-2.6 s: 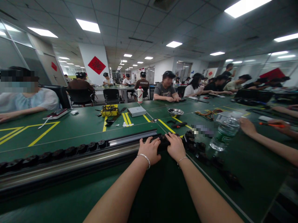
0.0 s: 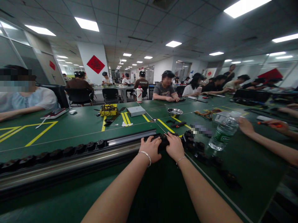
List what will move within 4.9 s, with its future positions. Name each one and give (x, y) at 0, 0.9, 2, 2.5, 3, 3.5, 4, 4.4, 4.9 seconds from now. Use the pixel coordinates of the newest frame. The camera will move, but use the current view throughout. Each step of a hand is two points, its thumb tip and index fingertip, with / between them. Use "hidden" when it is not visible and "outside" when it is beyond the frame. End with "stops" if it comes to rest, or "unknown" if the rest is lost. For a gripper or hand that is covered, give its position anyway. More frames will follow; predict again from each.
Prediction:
right hand: (169, 145)/(165, 135) (169, 145)/(165, 134) (169, 144)/(165, 134) (170, 145)/(166, 134) (170, 145)/(167, 134) (171, 145)/(168, 134) (172, 144)/(170, 132) (173, 144)/(169, 134) (170, 145)/(166, 135)

